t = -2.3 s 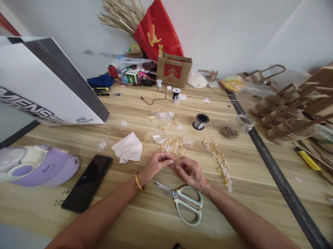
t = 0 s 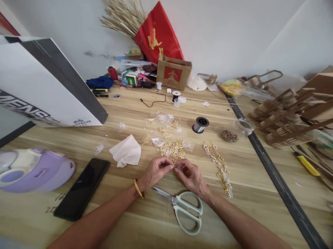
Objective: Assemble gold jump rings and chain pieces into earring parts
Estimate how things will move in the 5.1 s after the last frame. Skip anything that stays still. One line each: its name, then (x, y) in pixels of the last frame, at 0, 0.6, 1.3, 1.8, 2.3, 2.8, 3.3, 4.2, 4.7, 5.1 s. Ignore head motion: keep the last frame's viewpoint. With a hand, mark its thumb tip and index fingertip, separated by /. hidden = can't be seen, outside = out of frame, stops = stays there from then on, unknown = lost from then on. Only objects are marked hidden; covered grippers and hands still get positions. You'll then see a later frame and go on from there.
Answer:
left hand: (174, 166)/(174, 169) (173, 165)/(171, 167) (174, 169)/(173, 170) (171, 163)/(168, 165) (176, 172)/(174, 173) (176, 173)/(174, 176) (175, 174)/(176, 175) (176, 172)/(174, 173) (177, 173)/(174, 175) (175, 174)/(174, 176)
right hand: (175, 170)/(175, 168) (176, 170)/(174, 170) (175, 170)/(173, 172) (181, 164)/(178, 163) (175, 172)/(174, 170) (176, 172)/(175, 175) (179, 168)/(178, 171) (175, 170)/(172, 168) (175, 170)/(173, 168) (174, 171)/(174, 171)

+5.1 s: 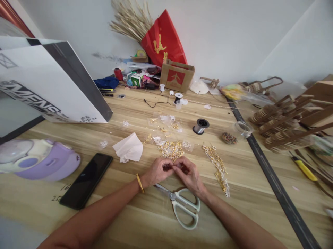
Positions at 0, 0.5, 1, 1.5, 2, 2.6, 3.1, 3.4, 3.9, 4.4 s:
left hand: (175, 170)/(173, 173) (176, 169)/(174, 171) (177, 168)/(175, 168) (175, 167)/(175, 167) (175, 166)/(175, 166) stops

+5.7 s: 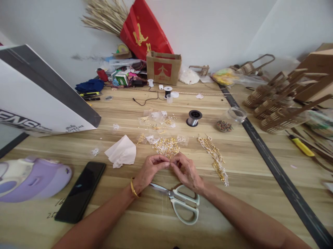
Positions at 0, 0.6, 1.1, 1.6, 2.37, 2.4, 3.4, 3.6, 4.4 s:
left hand: (170, 164)/(170, 163) (170, 162)/(170, 164) (167, 160)/(168, 162) (169, 163)/(170, 164) (165, 158)/(165, 161) (164, 157)/(164, 161) (167, 162)/(167, 164) (168, 163)/(172, 162) (163, 159)/(162, 162)
right hand: (172, 165)/(172, 167) (171, 165)/(171, 166) (168, 168)/(169, 163) (170, 167)/(169, 163) (173, 166)/(170, 164) (172, 166)/(170, 164) (171, 166)/(168, 167) (172, 168)/(167, 167) (198, 139)/(196, 141)

